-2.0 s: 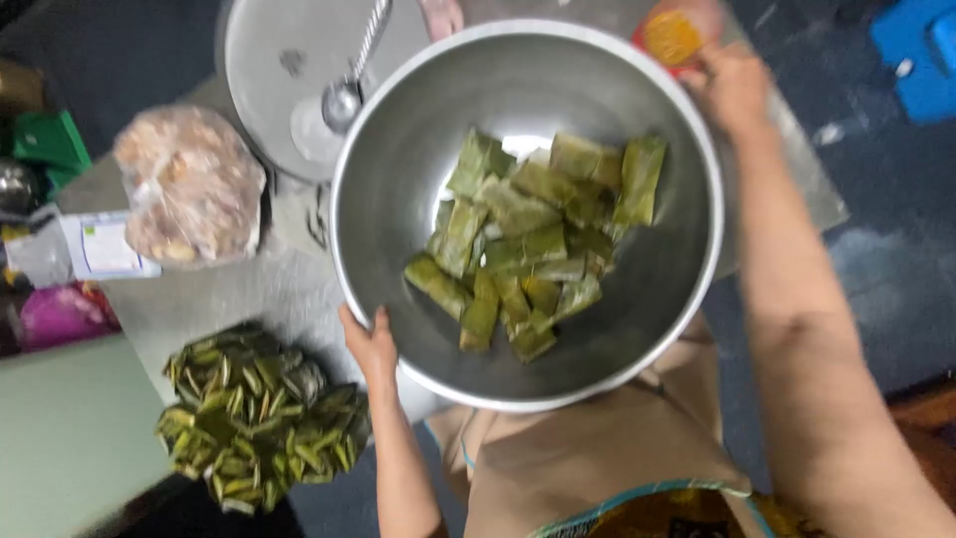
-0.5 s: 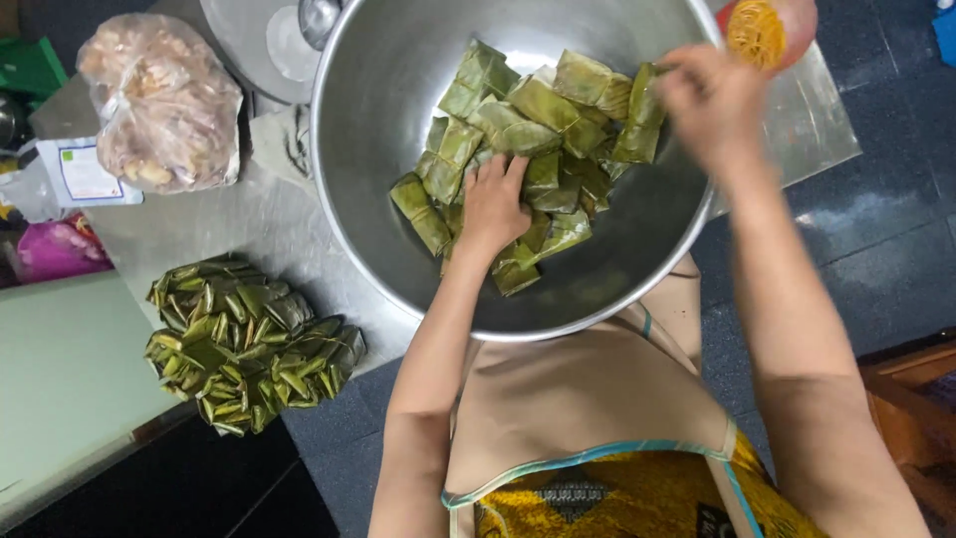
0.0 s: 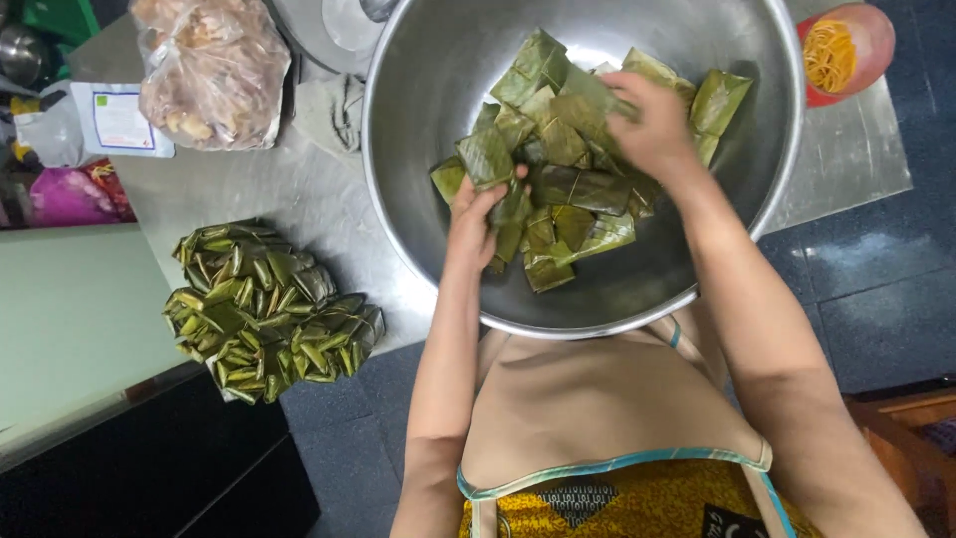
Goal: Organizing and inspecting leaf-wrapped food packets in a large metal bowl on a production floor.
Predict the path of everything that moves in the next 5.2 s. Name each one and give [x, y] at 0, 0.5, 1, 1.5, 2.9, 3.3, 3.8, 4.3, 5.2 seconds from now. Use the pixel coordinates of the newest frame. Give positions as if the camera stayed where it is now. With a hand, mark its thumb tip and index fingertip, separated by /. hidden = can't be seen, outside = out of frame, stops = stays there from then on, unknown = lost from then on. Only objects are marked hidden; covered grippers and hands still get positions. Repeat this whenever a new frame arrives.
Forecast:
bundle of leaf-wrapped packets: [487, 161] [546, 175] [557, 192] [551, 209] [548, 204] [556, 213] [571, 215] [563, 212] [592, 220]
leaf-wrapped packet: [657, 75] [657, 75] [657, 75] [657, 75] [668, 61] [588, 172] hidden hidden hidden
leaf-wrapped packet: [715, 112] [715, 112] [715, 112] [715, 112] [715, 112] [715, 112] [715, 112] [713, 170] [713, 182]
left hand: [504, 187]/[503, 167] [499, 161]/[560, 140] [543, 169]/[518, 166] [539, 179]/[562, 175] [534, 190]/[576, 164] [550, 215]/[566, 198] [553, 201]/[587, 183] [529, 204]/[572, 181] [564, 266]/[587, 246]
right hand: [613, 125]/[596, 84] [586, 180]/[586, 148] [577, 211]/[591, 155] [611, 142]/[619, 94] [643, 86]/[680, 23] [568, 202]/[596, 142] [650, 172]/[637, 117] [713, 195]/[735, 166] [659, 217]/[659, 166]

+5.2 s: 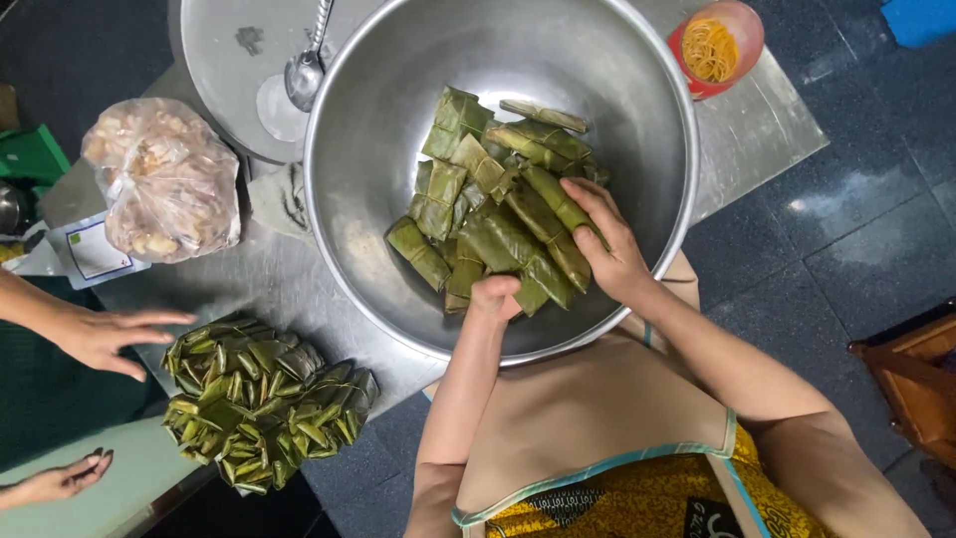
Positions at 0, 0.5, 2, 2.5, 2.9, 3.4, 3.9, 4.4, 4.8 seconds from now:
bundle of leaf-wrapped packets: [535, 239] [540, 230] [540, 243] [551, 245] [541, 262] [536, 256] [573, 294] [538, 209] [597, 214]
leaf-wrapped packet: [562, 206] [666, 153] [618, 182] [636, 187] [612, 212] [611, 208] hidden hidden hidden
yellow rubber band: hidden hidden [623, 158] [602, 209] [606, 232] [613, 201] hidden hidden hidden
left hand: [525, 286]/[542, 262] [515, 209]/[551, 214] [511, 243]/[574, 197] [533, 248]/[580, 212] [530, 249]/[564, 215] [527, 264]/[547, 233] [583, 312]/[589, 304] [550, 230]/[512, 184] [583, 240]/[556, 160]
right hand: [580, 227]/[567, 182] [578, 228]/[577, 187] [653, 178]/[642, 147] [620, 216]/[603, 188] [638, 191]/[630, 172] [644, 174]/[697, 118] [606, 322]/[558, 251] [611, 239]/[647, 147] [588, 228]/[618, 149]

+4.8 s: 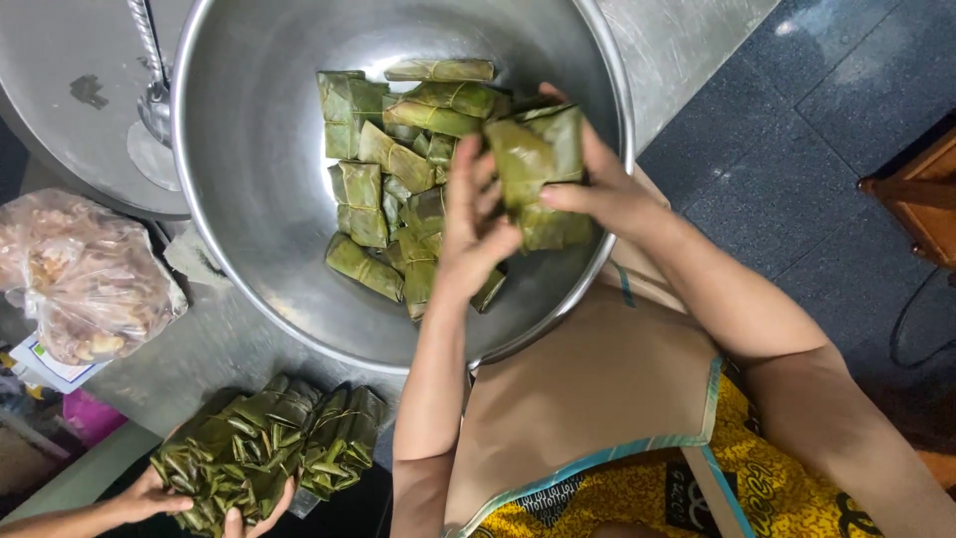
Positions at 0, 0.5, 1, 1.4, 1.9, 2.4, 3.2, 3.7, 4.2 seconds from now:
bundle of leaf-wrapped packets: [538, 176] [506, 193] [339, 193] [286, 186] [286, 186] [286, 186] [299, 174] [410, 223] [385, 241]
leaf-wrapped packet: hidden hidden [446, 195] [446, 195] [446, 195] [446, 195] [446, 202] [499, 172] [455, 240]
left hand: [526, 219]/[470, 126] [534, 230]/[489, 158] [427, 231]/[345, 167] [467, 287]/[473, 260] [453, 301]/[459, 294] [386, 278]/[371, 270] [357, 198]/[267, 159] [417, 224]/[400, 240] [393, 237]/[384, 241]
right hand: [529, 203]/[538, 91] [555, 195]/[541, 118] [530, 234]/[563, 217] [574, 94]/[577, 25] [581, 91]/[577, 29] [586, 100]/[587, 42] [468, 215]/[436, 187] [518, 178]/[506, 150] [468, 257]/[460, 232]

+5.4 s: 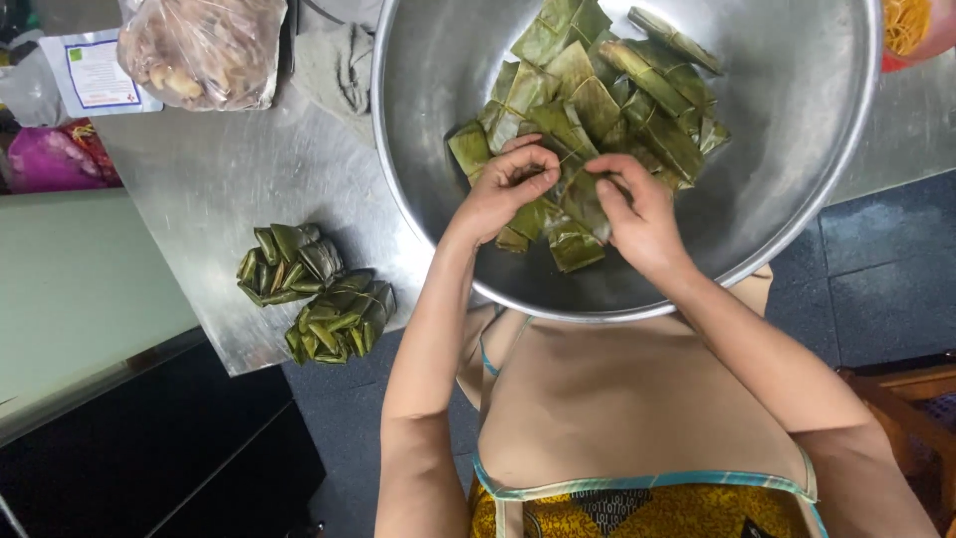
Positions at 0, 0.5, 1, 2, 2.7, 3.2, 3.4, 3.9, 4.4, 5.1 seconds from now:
bundle of leaf-wrapped packets: [550, 157] [542, 147] [565, 127] [594, 131] [576, 139] [586, 135] [580, 130] [570, 134] [575, 146] [571, 178]
leaf-wrapped packet: [589, 197] [565, 175] hidden hidden hidden hidden hidden hidden hidden hidden
leaf-wrapped packet: hidden hidden hidden [708, 22] [606, 141] [609, 139] hidden hidden hidden hidden
left hand: [554, 171]/[556, 164] [551, 167]/[552, 151] [560, 170]/[556, 153] [564, 141]/[564, 146] [551, 133]/[552, 132] [565, 145]/[565, 139] [566, 141]/[569, 134] [543, 146]/[541, 108] [533, 118]/[539, 104] [510, 123]/[541, 111]
right hand: [604, 182]/[591, 164] [558, 184]/[559, 156] [566, 157]/[575, 142] [734, 33]/[715, 53] [634, 122]/[618, 105] [640, 126]/[629, 108] [591, 108]/[594, 98] [571, 79]/[581, 101] [567, 157]/[596, 86] [547, 225]/[564, 154]

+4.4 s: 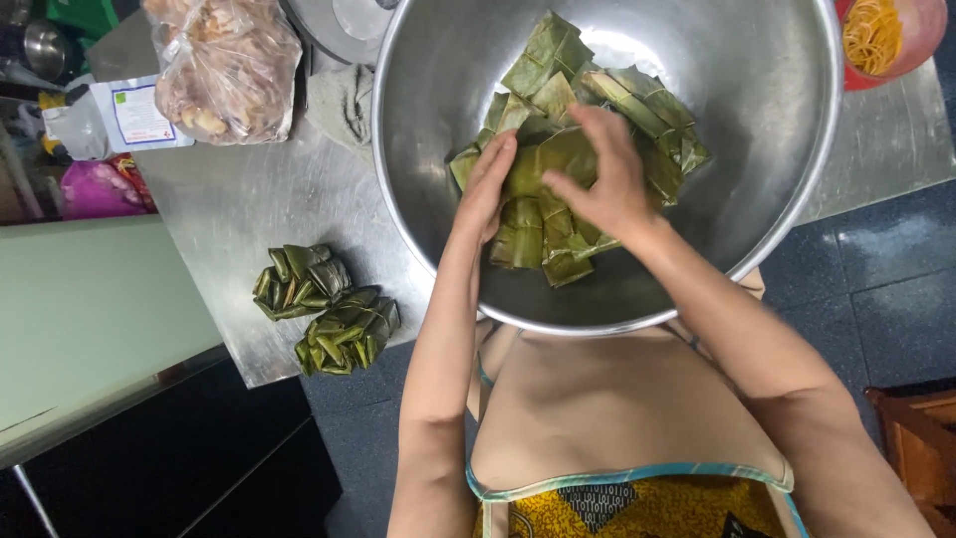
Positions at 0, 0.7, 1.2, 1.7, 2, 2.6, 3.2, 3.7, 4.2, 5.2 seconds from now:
bundle of leaf-wrapped packets: [548, 164] [540, 191] [571, 201] [582, 188] [580, 186] [595, 185] [589, 190] [596, 190] [600, 191] [496, 217]
left hand: [513, 141]/[522, 128] [493, 145]/[523, 133] [518, 158]/[578, 155] [556, 139]/[603, 129] [552, 141]/[605, 126] [558, 145]/[613, 133] [562, 140]/[611, 133] [570, 139]/[617, 131] [572, 136]/[617, 128] [447, 181]/[464, 161]
right hand: [544, 175]/[567, 110] [524, 237]/[529, 172] [567, 242]/[572, 157] [685, 222]/[704, 168] [665, 212]/[664, 198] [672, 209]/[665, 198] [638, 205]/[644, 173] [635, 203]/[635, 166] [604, 186]/[623, 172] [614, 197]/[604, 177]

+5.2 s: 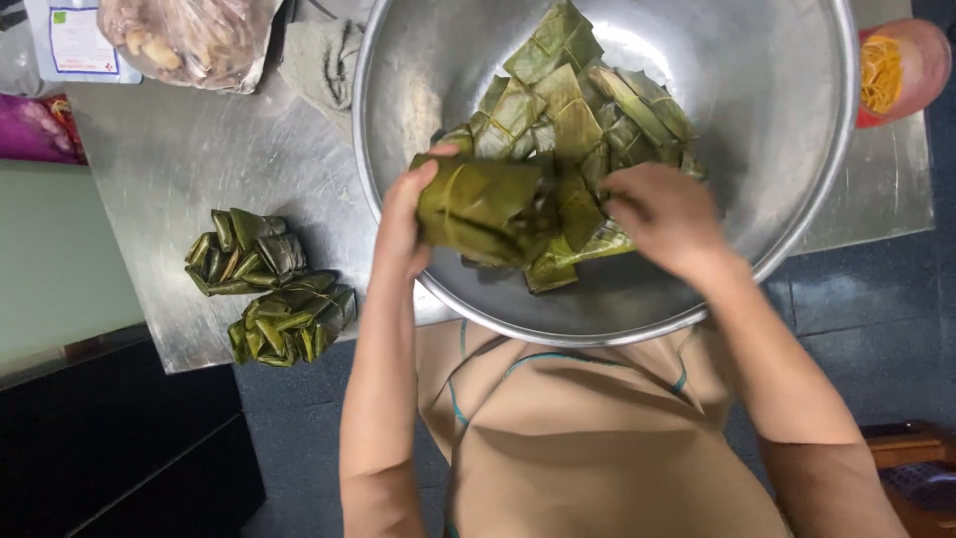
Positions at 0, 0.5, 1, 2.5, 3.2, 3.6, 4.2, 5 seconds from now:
bundle of leaf-wrapped packets: [485, 209] [538, 218] [559, 198] [524, 221] [521, 219] [518, 218] [523, 188] [528, 180]
leaf-wrapped packet: hidden hidden [690, 163] [615, 209] [559, 192] [545, 203] hidden hidden
left hand: [437, 159]/[457, 142] [509, 174]/[470, 153] [564, 175]/[534, 168] [540, 169]/[512, 185] [513, 188]/[513, 204] [520, 184]/[520, 190] [497, 182]/[498, 183] [513, 145]/[489, 136]
right hand: [613, 205]/[604, 183] [610, 206]/[606, 171] [753, 168]/[760, 144] [633, 240]/[625, 187] [563, 215]/[572, 166] [536, 227]/[541, 178] [508, 211]/[519, 159] [533, 196]/[588, 132]

